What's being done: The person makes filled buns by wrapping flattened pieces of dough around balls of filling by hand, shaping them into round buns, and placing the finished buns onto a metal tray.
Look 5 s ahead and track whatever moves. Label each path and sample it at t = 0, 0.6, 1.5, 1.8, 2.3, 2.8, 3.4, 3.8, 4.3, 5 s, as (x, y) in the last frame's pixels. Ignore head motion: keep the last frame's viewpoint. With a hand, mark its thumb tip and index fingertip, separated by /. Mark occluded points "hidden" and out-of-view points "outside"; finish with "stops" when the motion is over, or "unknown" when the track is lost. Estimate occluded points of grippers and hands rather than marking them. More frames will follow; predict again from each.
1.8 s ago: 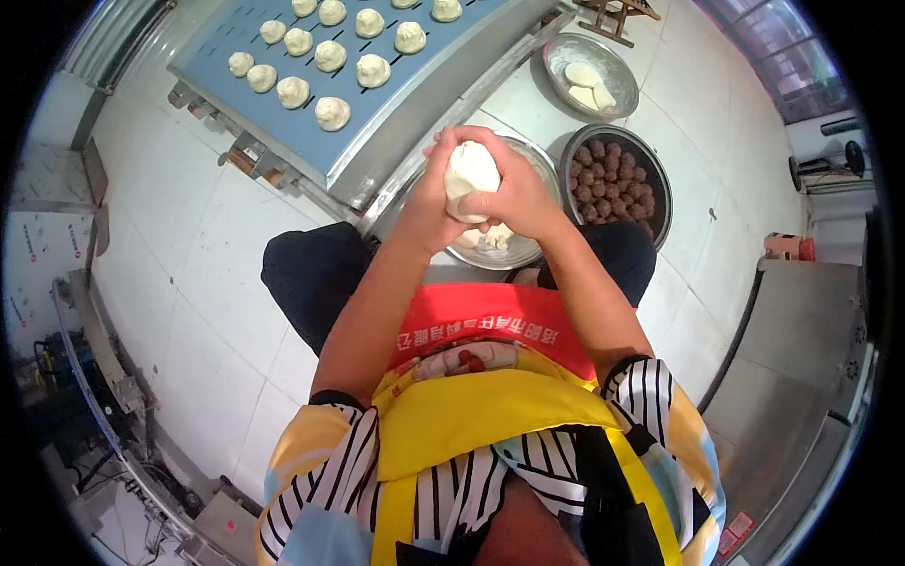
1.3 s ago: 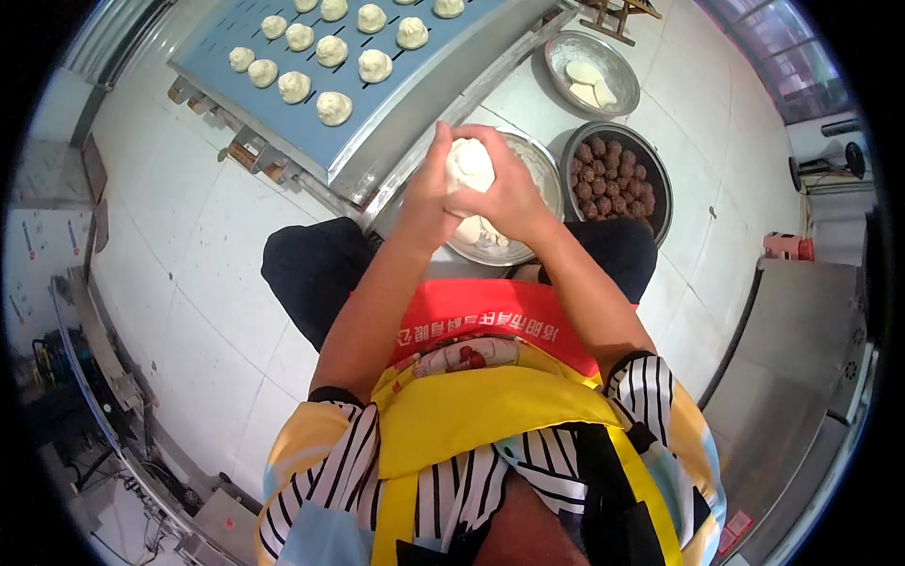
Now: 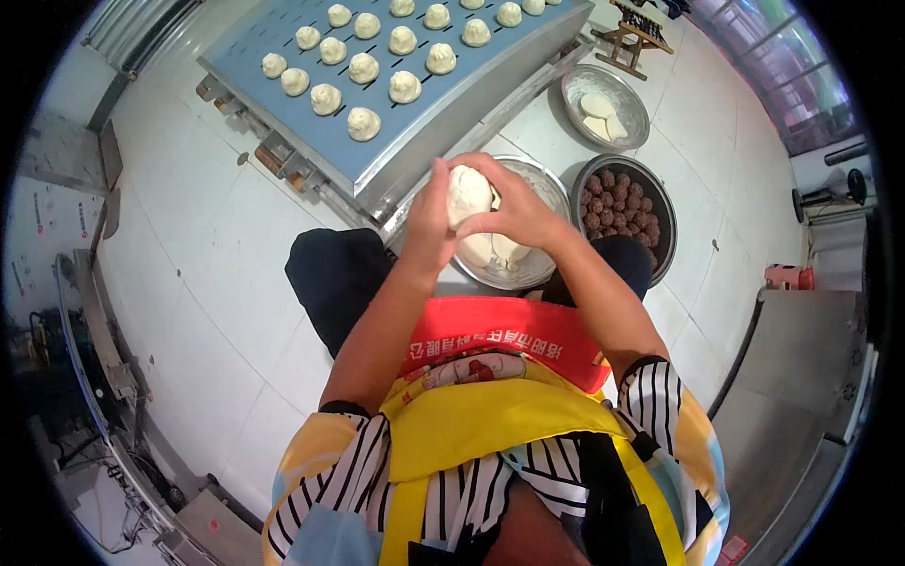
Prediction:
round white filled bun: (468, 197) (441, 185) (457, 24) outside outside stops
large metal tray with blue liner: (389, 59) (389, 59) (389, 59) (389, 59) (389, 59) (389, 59) (389, 59) (389, 59) (389, 59) (386, 38)
left hand: (422, 160)/(471, 161) (397, 152)/(440, 146) (329, 130)/(323, 138) (329, 126)/(321, 138) (328, 136)/(322, 139) (329, 136)/(322, 138) (330, 136)/(321, 138) (330, 133)/(322, 137) (329, 127)/(322, 137) (310, 120)/(300, 129)
right hand: (456, 229)/(452, 164) (452, 212)/(428, 159) (451, 28)/(456, 14) outside outside outside (367, 1)/outside (372, 4)/outside outside (439, 86)/(475, 87)

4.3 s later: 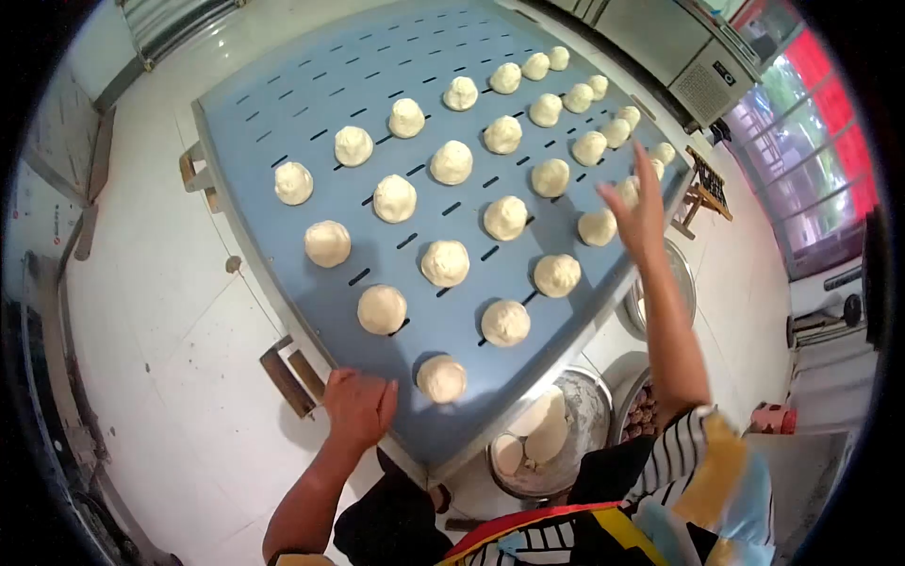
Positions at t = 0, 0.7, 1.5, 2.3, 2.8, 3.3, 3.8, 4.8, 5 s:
large metal tray with blue liner: (431, 156) (455, 154) (401, 158) (360, 168) (361, 164) (368, 190) (372, 203) (434, 188) (470, 163)
left hand: (391, 384)/(379, 400) (357, 360)/(339, 367) (408, 328)/(395, 334) (360, 312)/(337, 282) (311, 338)/(291, 328) (336, 348)/(320, 320) (299, 365)/(286, 345) (344, 398)/(317, 384) (388, 431)/(356, 407)
right hand: (599, 187)/(637, 146) (549, 331)/(581, 320) (550, 249)/(576, 234) (579, 279)/(580, 255) (527, 355)/(529, 328) (403, 437)/(395, 406) (465, 348)/(471, 310) (557, 252)/(573, 226) (593, 254)/(600, 224)

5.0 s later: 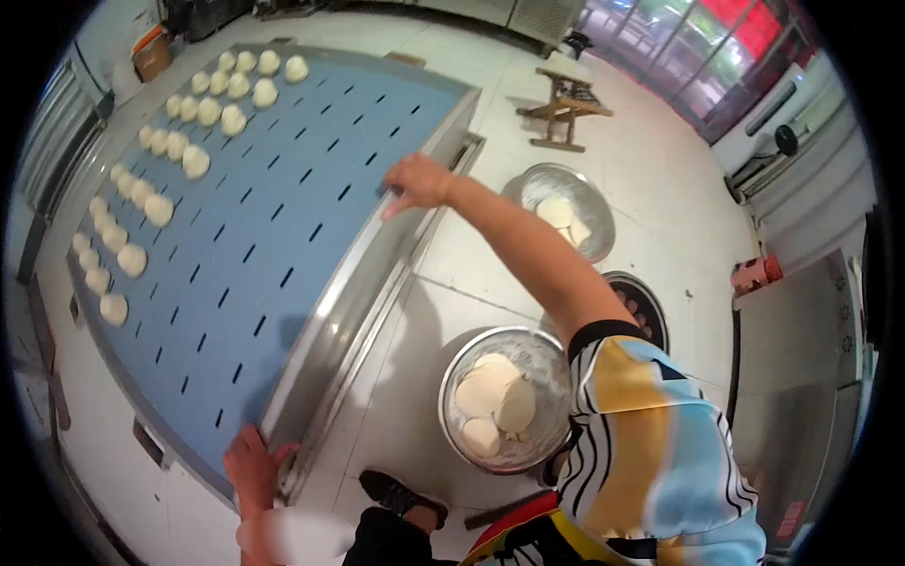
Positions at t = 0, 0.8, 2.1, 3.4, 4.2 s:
large metal tray with blue liner: (252, 212) (153, 277) (297, 473) stops
white dough wrapper: hidden hidden (500, 427) (504, 472) (514, 439)
left hand: (292, 451)/(251, 435) (297, 454)/(257, 446) (436, 485)/(409, 463) (433, 465)/(496, 423) (466, 438)/(504, 412)
right hand: (387, 220)/(391, 190) (368, 273)/(379, 209) (511, 424)/(512, 406) (538, 498)/(530, 494) (662, 338)/(666, 331)

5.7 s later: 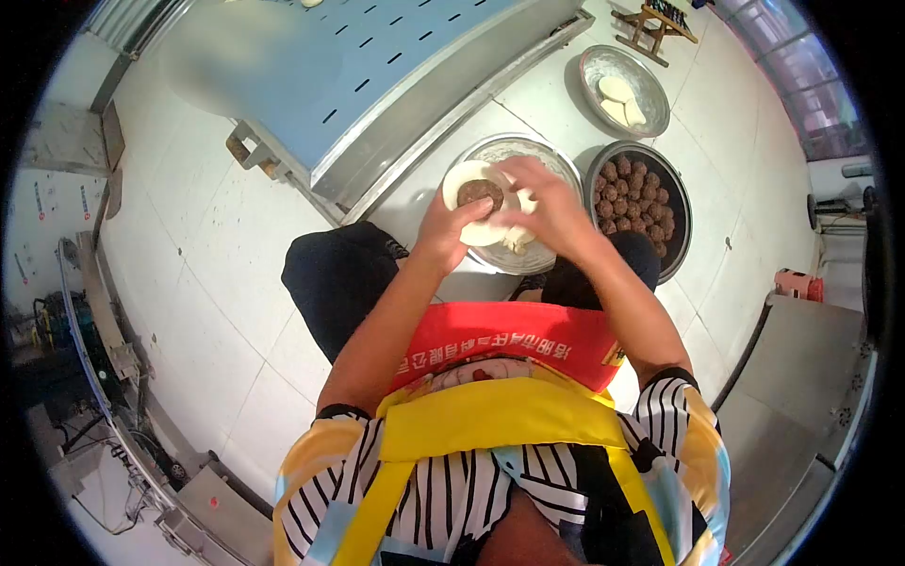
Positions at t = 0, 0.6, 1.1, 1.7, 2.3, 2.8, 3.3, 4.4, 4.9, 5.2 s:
white dough wrapper: (478, 201) (487, 226) (496, 223) (495, 227) (489, 224) (485, 226) (491, 223) (488, 216) (491, 221) (491, 210)
brown filling ball: (479, 195) (486, 218) (497, 215) (500, 221) (493, 221) (486, 226) (488, 231) (485, 213) hidden hidden
left hand: (488, 202)/(483, 171) (493, 219)/(493, 193) (500, 212)/(492, 190) (500, 214)/(496, 194) (490, 203)/(483, 182) (487, 215)/(487, 197) (493, 216)/(493, 202) (490, 207)/(488, 193) (484, 209)/(490, 198) (489, 206)/(487, 186)
right hand: (505, 203)/(506, 168) (509, 193)/(513, 194) (514, 199)/(519, 197) (513, 208)/(515, 202) (509, 206)/(514, 203) (502, 218)/(503, 210) (500, 226)/(502, 216) (499, 216)/(503, 211) (495, 225)/(501, 213) (499, 205)/(507, 201)

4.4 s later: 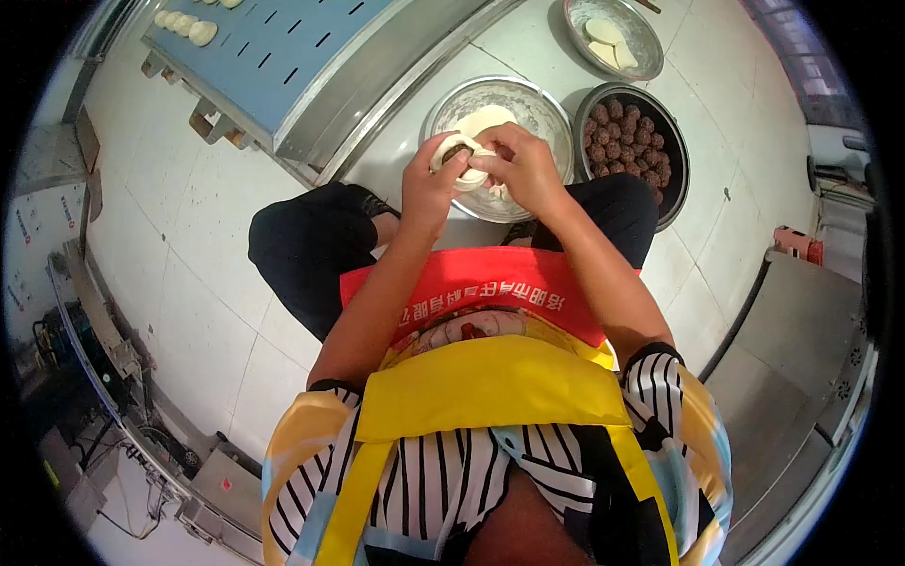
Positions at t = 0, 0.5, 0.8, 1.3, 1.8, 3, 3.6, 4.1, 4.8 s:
white dough wrapper: (462, 161) (466, 167) (465, 155) (465, 161) (459, 168) (452, 168) (466, 159) (487, 175) (478, 178)
left hand: (463, 152)/(461, 136) (458, 154)/(464, 142) (463, 150)/(461, 129) (463, 149)/(463, 132) (427, 139)/(460, 140) (413, 129)/(454, 136) (430, 116)/(473, 129) (465, 120)/(500, 143) (444, 132)/(487, 141)
right hand: (474, 161)/(479, 155) (470, 170)/(476, 158) (474, 149)/(483, 144) (471, 166)/(476, 154) (469, 169)/(469, 160) (457, 173)/(461, 154) (454, 185)/(470, 117) (458, 174)/(463, 149) (450, 199)/(449, 163)

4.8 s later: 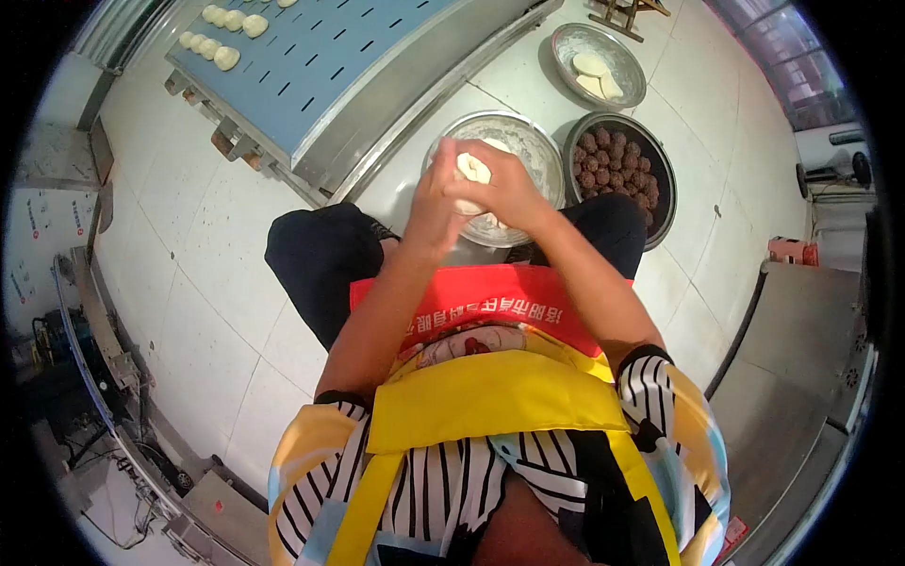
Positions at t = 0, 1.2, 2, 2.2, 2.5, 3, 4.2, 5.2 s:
white dough wrapper: (471, 181) (474, 184) (468, 183) (467, 186) (467, 184) (455, 170) (460, 158) (487, 167)
left hand: (443, 143)/(479, 154) (450, 158)/(470, 157) (439, 151)/(465, 153) (442, 152)/(467, 156) (432, 148)/(464, 155) (419, 146)/(448, 153) (462, 179)/(479, 156) (443, 142)/(492, 151)
right hand: (447, 194)/(446, 169) (445, 179)/(448, 168) (440, 178)/(439, 155) (442, 178)/(440, 162) (440, 178)/(443, 158) (443, 185)/(462, 149) (463, 144)/(471, 155) (469, 198)/(480, 135)

